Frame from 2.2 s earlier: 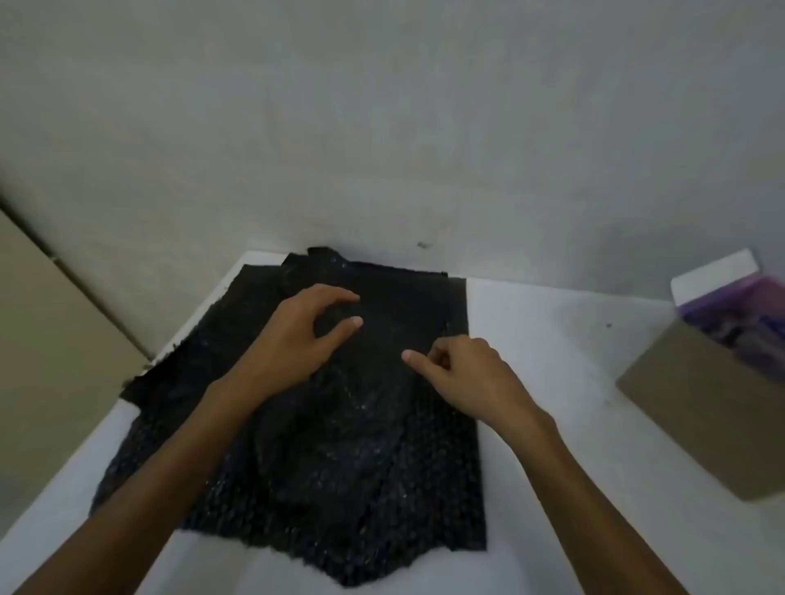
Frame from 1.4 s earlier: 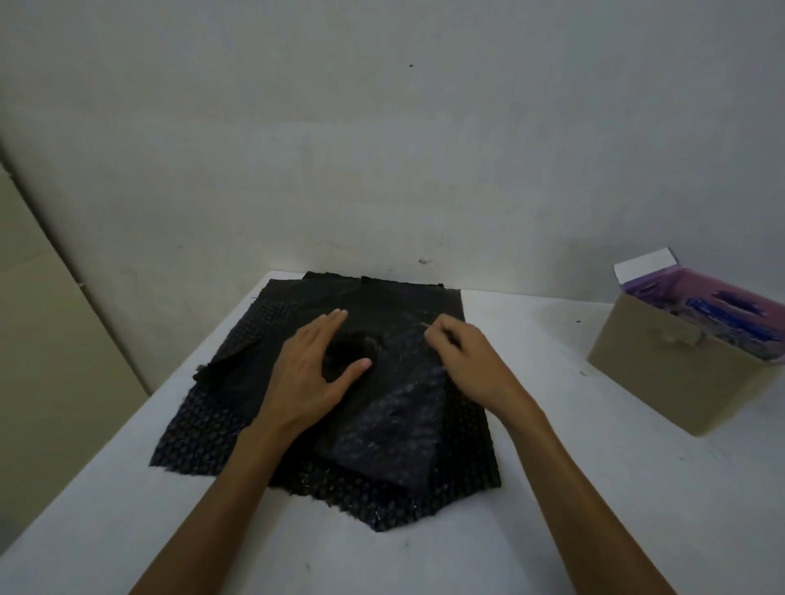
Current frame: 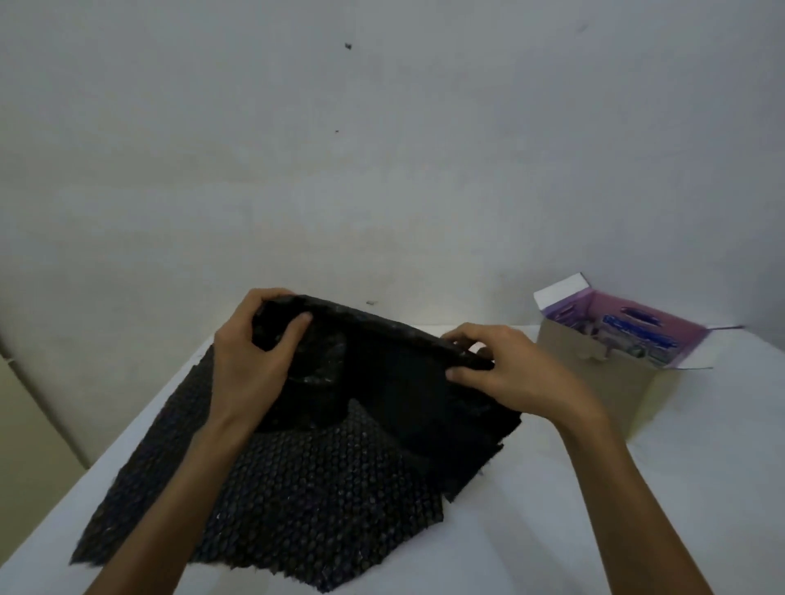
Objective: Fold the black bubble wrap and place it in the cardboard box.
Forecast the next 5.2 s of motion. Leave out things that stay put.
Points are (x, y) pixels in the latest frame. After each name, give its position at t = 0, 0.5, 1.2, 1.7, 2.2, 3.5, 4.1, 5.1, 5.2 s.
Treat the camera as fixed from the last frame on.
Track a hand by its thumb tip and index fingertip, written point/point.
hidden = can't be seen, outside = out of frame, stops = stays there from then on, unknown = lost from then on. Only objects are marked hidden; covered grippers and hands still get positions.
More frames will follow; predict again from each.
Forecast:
cardboard box with purple lining: (613, 356) (613, 356) (605, 377) (585, 411) (553, 456) (553, 456) (553, 456) (562, 449) (563, 449)
black bubble wrap sheet: (386, 374) (542, 344) (756, 285) (660, 313) (599, 368) (558, 386) (541, 385) (530, 396) (529, 395)
left hand: (308, 317)/(298, 302) (519, 349)/(543, 321) (586, 336)/(588, 331) (586, 397)/(576, 395) (558, 373)/(546, 286) (551, 398)/(550, 359) (525, 382)/(529, 370) (497, 348)/(491, 342) (497, 348)/(492, 343)
right hand: (445, 370)/(438, 349) (572, 287)/(555, 296) outside (674, 268)/(672, 228) (598, 323)/(580, 315) (587, 385)/(564, 373) (569, 404)/(565, 409) (522, 368)/(550, 394) (514, 374)/(550, 393)

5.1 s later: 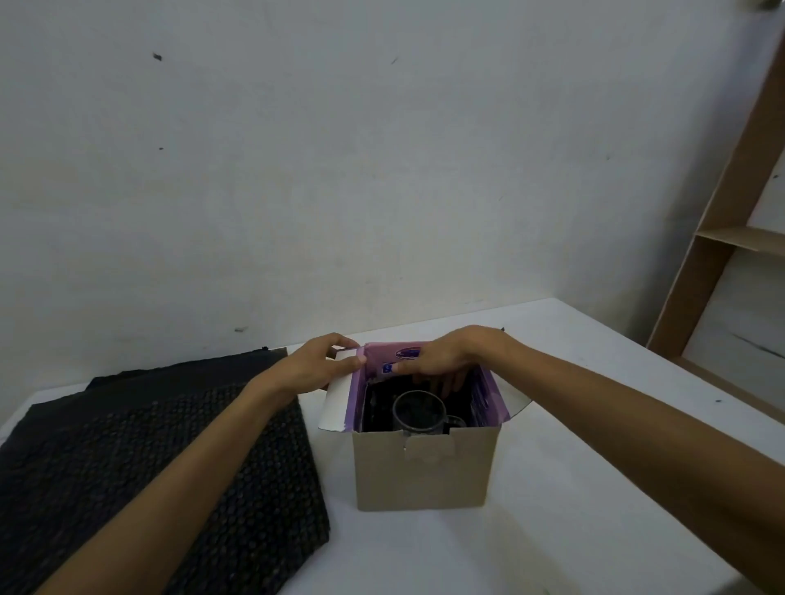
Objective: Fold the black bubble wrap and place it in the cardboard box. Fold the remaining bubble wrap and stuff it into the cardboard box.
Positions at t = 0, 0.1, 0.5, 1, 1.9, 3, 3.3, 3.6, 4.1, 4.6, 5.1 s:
black bubble wrap sheet: (399, 393) (398, 392) (394, 408) (403, 402) hidden hidden hidden hidden hidden hidden hidden
black bubble wrap sheet: (159, 485) (159, 485) (159, 485) (100, 557) (123, 481) (399, 381) (408, 376) (413, 360) (420, 385) (413, 395) (413, 384)
left hand: (363, 355)/(359, 349) (363, 355)/(360, 350) (333, 355)/(338, 344) (306, 594)/(296, 499) (80, 233)/(136, 264) (367, 371)/(375, 356) (370, 356)/(367, 340) (401, 388)/(400, 319) (394, 387)/(387, 383) (403, 417)/(393, 392) (392, 388)/(386, 383)
right hand: (388, 369)/(418, 386) (382, 375)/(419, 385) (361, 387)/(374, 396) (352, 358)/(347, 361) (222, 370)/(216, 293) (426, 399)/(402, 363) (439, 346)/(440, 336) (441, 330)/(436, 317) (440, 404)/(419, 380) (436, 365)/(434, 365) (432, 374)/(432, 373)

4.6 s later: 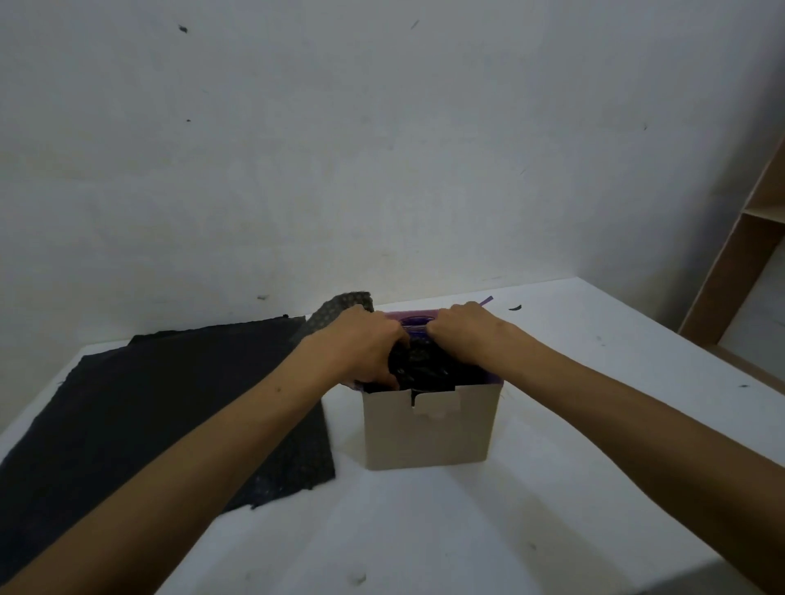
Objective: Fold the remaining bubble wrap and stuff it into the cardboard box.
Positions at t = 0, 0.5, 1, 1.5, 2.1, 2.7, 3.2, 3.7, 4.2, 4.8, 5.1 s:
black bubble wrap sheet: (415, 358) (417, 349) (399, 347) (398, 357) (416, 353) (402, 358) (394, 361) (397, 368) (387, 372) (393, 365) (394, 366)
left hand: (405, 379)/(398, 356) (398, 353)/(393, 349) (383, 355)/(375, 339) (394, 345)/(392, 340) (383, 383)/(387, 381) (402, 320)/(398, 307) (378, 310)/(383, 319) (368, 329)/(377, 316) (367, 330)/(379, 322) (364, 329)/(377, 321) (372, 330)/(376, 322)
right hand: (441, 333)/(441, 334) (437, 342)/(438, 341) (451, 357)/(447, 356) (419, 352)/(402, 352) (435, 341)/(425, 341) (443, 353)/(442, 348) (374, 368)/(406, 364) (381, 373)/(407, 355) (389, 394)/(386, 392) (385, 330)/(402, 355) (385, 336)/(401, 359)

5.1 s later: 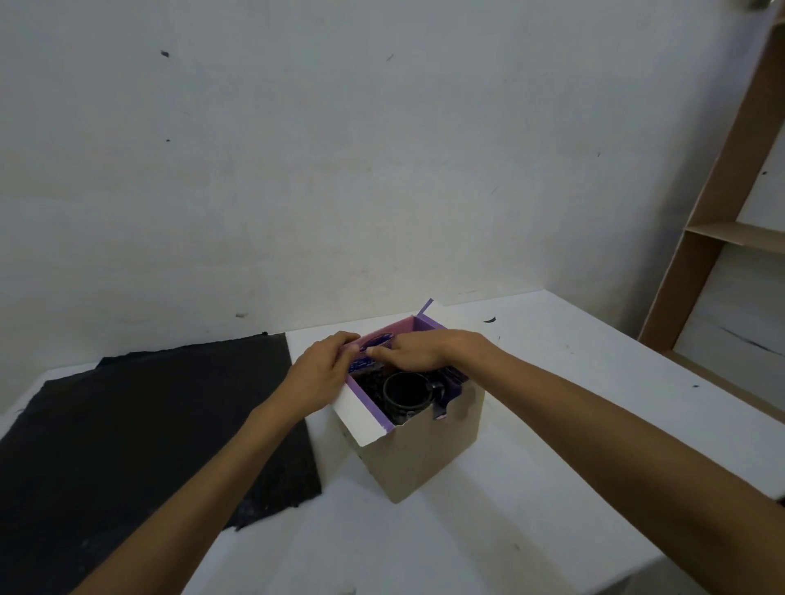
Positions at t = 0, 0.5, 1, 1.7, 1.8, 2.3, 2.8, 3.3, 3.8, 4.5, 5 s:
cardboard box with purple lining: (413, 417) (415, 418) (421, 393) (423, 373) stops
black bubble wrap sheet: (378, 379) (384, 367) (391, 358) (391, 358) (391, 358) (391, 358) hidden hidden hidden hidden hidden
black bubble wrap sheet: (153, 448) (153, 448) (153, 448) (125, 463) (130, 458) (87, 470) (103, 454) (102, 473) (91, 485) (129, 416) (285, 252)
left hand: (357, 344)/(360, 336) (392, 372)/(367, 352) (427, 398)/(397, 388) (243, 512)/(230, 465) (223, 544)/(211, 480) (162, 501)/(153, 489) outside/(38, 484) (113, 503)/(113, 476) (96, 489)/(78, 499) (111, 470)/(68, 361) (240, 297)/(218, 257)
right hand: (369, 350)/(384, 372) (356, 320)/(373, 360) (413, 317)/(430, 335) (275, 471)/(267, 449) (275, 495)/(259, 474) (188, 393)/(197, 403) (223, 383)/(227, 372) (137, 407)/(141, 373) (97, 424)/(102, 416) (95, 420)/(90, 398) (350, 242)/(328, 210)

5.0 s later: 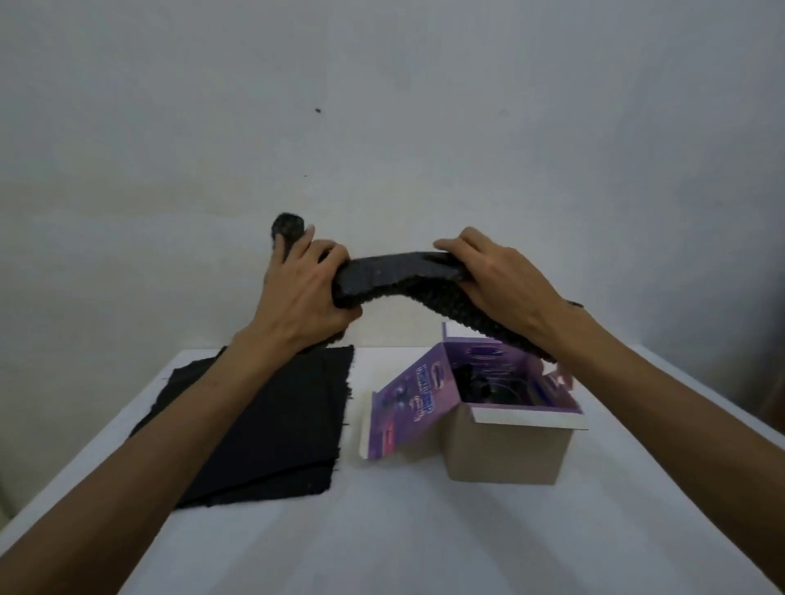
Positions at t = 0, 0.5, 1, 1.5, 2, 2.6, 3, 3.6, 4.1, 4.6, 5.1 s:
cardboard box with purple lining: (503, 411) (503, 411) (502, 425) (485, 441) (495, 439) stops
black bubble wrap sheet: (392, 276) (511, 325) (514, 348) (508, 366) (515, 372) (518, 374) (504, 371) (501, 387) (512, 399) stops
left hand: (355, 309)/(342, 274) (490, 288)/(493, 277) (522, 342)/(502, 335) (485, 379)/(453, 359) (493, 382)/(493, 357) (501, 375)/(505, 367) (502, 376)/(494, 352) (476, 350)/(488, 331) (462, 352)/(471, 340) (459, 352)/(470, 344) (360, 402)/(372, 377)
right hand: (455, 273)/(439, 244) (534, 378)/(534, 348) (511, 381)/(508, 369) (521, 402)/(536, 359) (558, 381)/(547, 379) (535, 383)/(529, 380) (498, 391)/(515, 401) (499, 375)/(498, 383) (490, 368)/(502, 388) (487, 360)/(518, 399) (470, 380)/(476, 378)

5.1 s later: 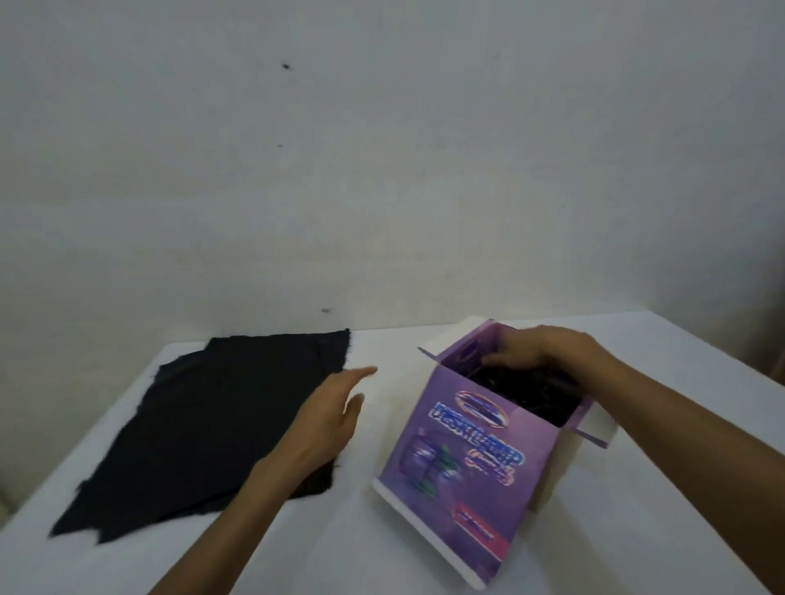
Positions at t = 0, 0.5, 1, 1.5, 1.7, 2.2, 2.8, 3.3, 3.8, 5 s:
black bubble wrap sheet: (221, 423) (223, 425) (213, 451) (307, 492) (309, 494) (321, 486) (474, 298) (558, 340) (541, 347) (507, 374)
left hand: (362, 393)/(373, 365) (265, 467)/(271, 448) (206, 401)/(202, 379) (288, 532)/(284, 449) (284, 508)/(284, 449) (271, 467)/(281, 449) (428, 316)/(443, 235) (527, 313)/(521, 306) (520, 334)/(498, 344) (492, 361)/(491, 350)
right hand: (479, 362)/(486, 358) (324, 402)/(344, 402) (259, 419)/(272, 426) (313, 475)/(350, 408) (318, 496)/(349, 433) (320, 525)/(332, 435) (512, 286)/(503, 262) (593, 352)/(590, 328) (547, 361)/(557, 357) (523, 381)/(525, 384)

